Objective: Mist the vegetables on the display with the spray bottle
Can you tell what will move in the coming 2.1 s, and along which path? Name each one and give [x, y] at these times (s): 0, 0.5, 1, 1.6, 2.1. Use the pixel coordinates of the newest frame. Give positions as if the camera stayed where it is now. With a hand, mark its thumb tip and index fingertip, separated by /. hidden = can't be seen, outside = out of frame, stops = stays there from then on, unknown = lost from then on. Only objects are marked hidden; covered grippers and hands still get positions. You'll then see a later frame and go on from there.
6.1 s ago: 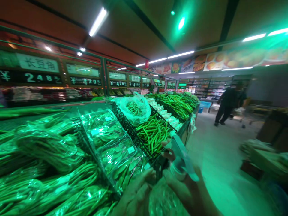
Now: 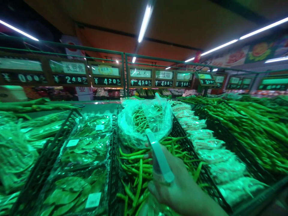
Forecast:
clear plastic spray bottle: [158, 186] [158, 185] [179, 187] [193, 198] [200, 206]
right hand: [147, 185]/[145, 144] [147, 183]/[143, 143] [172, 169]/[175, 148] [187, 175]/[193, 154] [192, 183]/[201, 158]

